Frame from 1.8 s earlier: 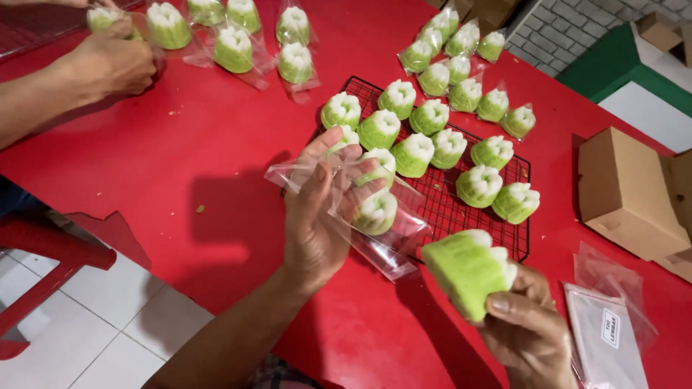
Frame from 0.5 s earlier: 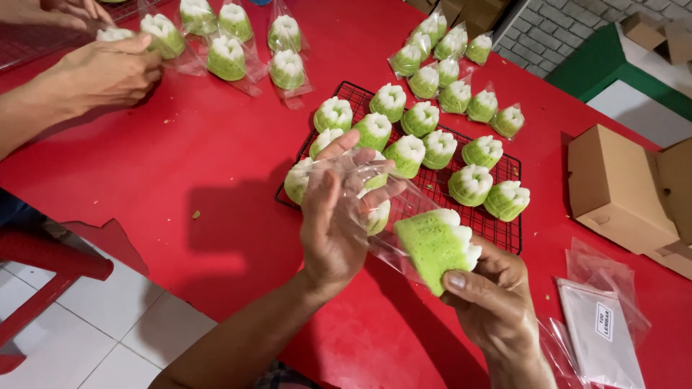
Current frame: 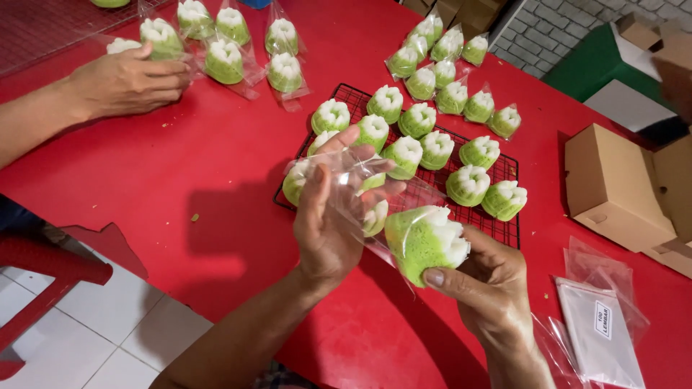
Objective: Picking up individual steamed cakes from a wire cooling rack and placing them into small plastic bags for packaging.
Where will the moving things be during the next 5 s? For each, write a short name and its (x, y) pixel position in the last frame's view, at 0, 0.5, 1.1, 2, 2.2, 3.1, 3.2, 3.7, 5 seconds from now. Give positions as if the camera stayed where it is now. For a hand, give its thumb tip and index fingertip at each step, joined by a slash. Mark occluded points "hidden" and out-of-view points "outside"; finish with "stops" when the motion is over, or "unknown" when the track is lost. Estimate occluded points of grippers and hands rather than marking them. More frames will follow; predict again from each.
green and white steamed cake: (426, 243) (426, 233) (420, 229) (442, 197) (440, 195) (447, 203) (444, 203) (447, 199) hidden
clear plastic bag: (365, 205) (364, 197) (364, 193) (391, 150) (390, 145) (404, 148) (399, 148) (393, 135) (461, 204)
left hand: (321, 167)/(352, 127) (315, 161)/(352, 124) (327, 157)/(348, 122) (438, 240)/(400, 170) (421, 221)/(404, 169) (399, 174)/(397, 163) (397, 168)/(396, 162) (408, 159)/(409, 164) (461, 222)/(395, 168)
right hand: (428, 277)/(429, 230) (419, 271)/(434, 215) (410, 266)/(438, 209) (432, 211)/(448, 198) (436, 214)/(450, 214) (433, 221)/(467, 198) (429, 225)/(467, 200) (444, 212)/(460, 190) (453, 230)/(437, 197)

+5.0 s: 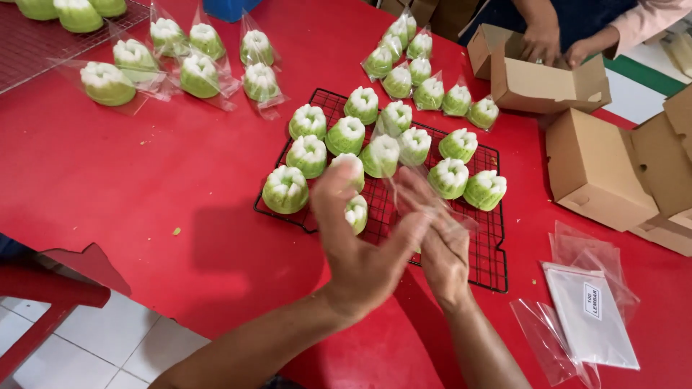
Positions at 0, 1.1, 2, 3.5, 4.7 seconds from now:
green and white steamed cake: hidden (421, 228) (456, 243) (415, 217) (417, 253)
clear plastic bag: (424, 197) (349, 203) (320, 190) (370, 212) (348, 196)
left hand: (419, 214)/(351, 167) (313, 142)/(319, 134) (278, 148)/(309, 118) (353, 162)/(350, 149) (312, 163)/(327, 133)
right hand: (417, 223)/(401, 192) (414, 251)/(443, 207) (446, 271)/(461, 230) (362, 272)/(362, 224) (442, 268)/(430, 282)

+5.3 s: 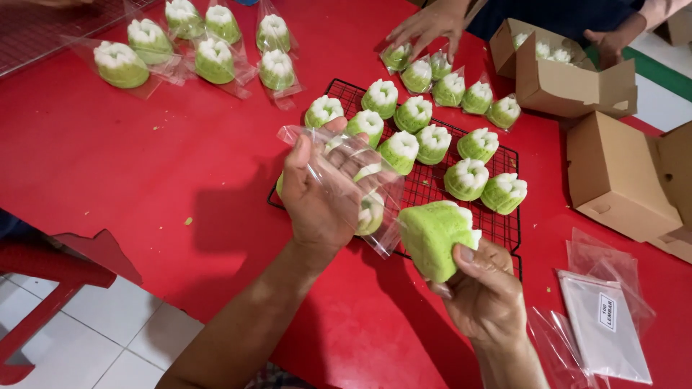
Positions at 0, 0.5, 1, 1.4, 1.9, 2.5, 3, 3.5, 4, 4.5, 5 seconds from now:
green and white steamed cake: (438, 239) (428, 244) (422, 226) (447, 214) (465, 216) (444, 233) (464, 227) (469, 210) (487, 207) (493, 200) (491, 198)
clear plastic bag: (348, 186) (363, 188) (371, 182) (388, 175) (404, 187) (405, 189) (422, 189) (438, 174) (462, 176) (478, 180) (478, 180)
left hand: (304, 142)/(344, 126) (315, 150)/(349, 131) (330, 144)/(366, 137) (386, 163)/(344, 146) (399, 217)/(391, 176) (404, 184)/(401, 189) (420, 181)/(420, 189) (443, 199)/(452, 181) (473, 207)/(494, 178) (473, 206)/(473, 183) (466, 208)/(464, 211)
right hand: (455, 251)/(440, 250) (438, 264)/(444, 270) (416, 249)/(433, 208) (455, 225)/(449, 203) (476, 218)/(469, 207) (439, 245)/(440, 220) (472, 238)/(470, 218) (450, 213)/(473, 200) (460, 217)/(481, 199) (483, 225)/(483, 188) (457, 210)/(491, 195)

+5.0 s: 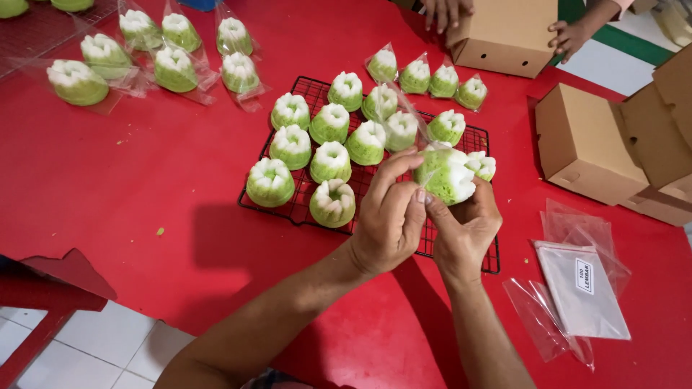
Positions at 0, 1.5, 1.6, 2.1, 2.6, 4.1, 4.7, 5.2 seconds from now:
green and white steamed cake: (444, 176) (446, 172) (443, 173) (440, 181) (430, 181) (429, 163) (417, 164) (401, 185)
clear plastic bag: (432, 160) (440, 161) (438, 163) (438, 175) (428, 177) (421, 157) (415, 158) (406, 189)
left hand: (419, 188)/(420, 191) (427, 196)/(420, 178) (417, 195)/(418, 182) (374, 157)/(352, 148) (378, 126)/(354, 115) (434, 193)/(441, 151) (455, 216)/(461, 172) (383, 143)/(388, 146)
right hand: (419, 193)/(450, 174) (441, 191)/(448, 183) (437, 187)/(445, 182) (435, 196)/(441, 167) (430, 197)/(429, 168) (415, 181)/(433, 151) (427, 180)/(434, 155) (405, 205)/(410, 158)

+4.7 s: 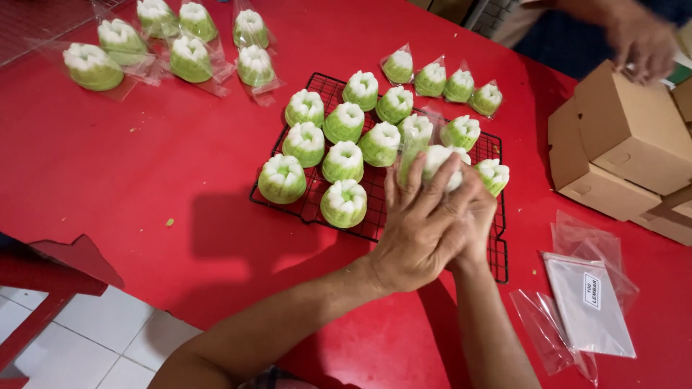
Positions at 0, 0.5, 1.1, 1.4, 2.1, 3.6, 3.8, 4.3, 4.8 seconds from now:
green and white steamed cake: (432, 169) (416, 189) (416, 187) (412, 183) (440, 213) (446, 202) (446, 202) (457, 178) (443, 175)
clear plastic bag: (430, 162) (420, 194) (425, 194) (421, 190) (441, 215) (448, 209) (451, 210) (460, 182) (446, 184)
left hand: (470, 223)/(479, 180) (399, 146)/(403, 148) (392, 147)/(393, 144) (379, 147)/(379, 152) (405, 159)/(416, 166) (449, 148)/(436, 160) (466, 154)/(464, 168) (494, 267)/(452, 171) (435, 237)/(448, 200)
right hand: (441, 185)/(449, 160) (420, 210)/(426, 162) (446, 205)/(445, 178) (450, 208)/(453, 190) (443, 242)/(437, 175) (439, 230)/(445, 181) (431, 220)/(444, 175) (437, 209)/(455, 169) (430, 204)/(466, 166)

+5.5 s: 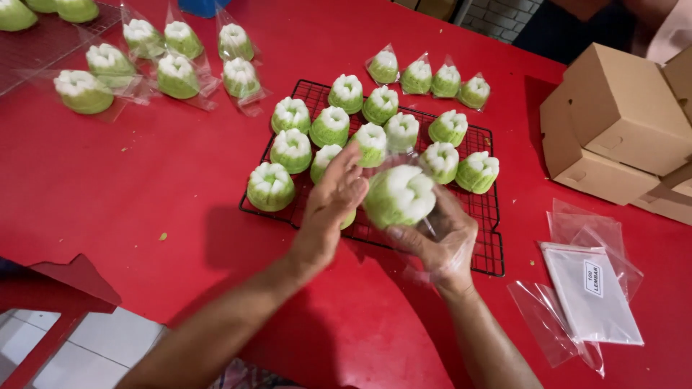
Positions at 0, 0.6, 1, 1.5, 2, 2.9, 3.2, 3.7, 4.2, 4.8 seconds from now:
green and white steamed cake: (399, 197) (239, 159) (171, 111) (243, 84) stops
clear plastic bag: (407, 207) (245, 164) (174, 111) (245, 86) stops
clear plastic bag: (546, 323) (546, 323) (546, 323) (546, 323) (533, 297) (490, 270) (448, 253) (430, 233) (412, 231) (404, 229)
left hand: (366, 186)/(355, 140) (220, 112)/(235, 118) (145, 104)/(137, 96) (195, 93)/(204, 93) (239, 88)/(245, 71) (476, 250)/(479, 245) (428, 229)/(429, 233) (415, 233)/(418, 236) (384, 212)/(373, 178) (390, 229)/(379, 232)
right hand: (390, 231)/(420, 177) (350, 195)/(343, 174) (385, 219)/(377, 208) (582, 261)/(581, 254) (543, 307)/(544, 299) (532, 290)/(483, 234) (504, 271)/(495, 236) (486, 245)/(493, 195) (460, 225)/(456, 215) (453, 224)/(456, 184)

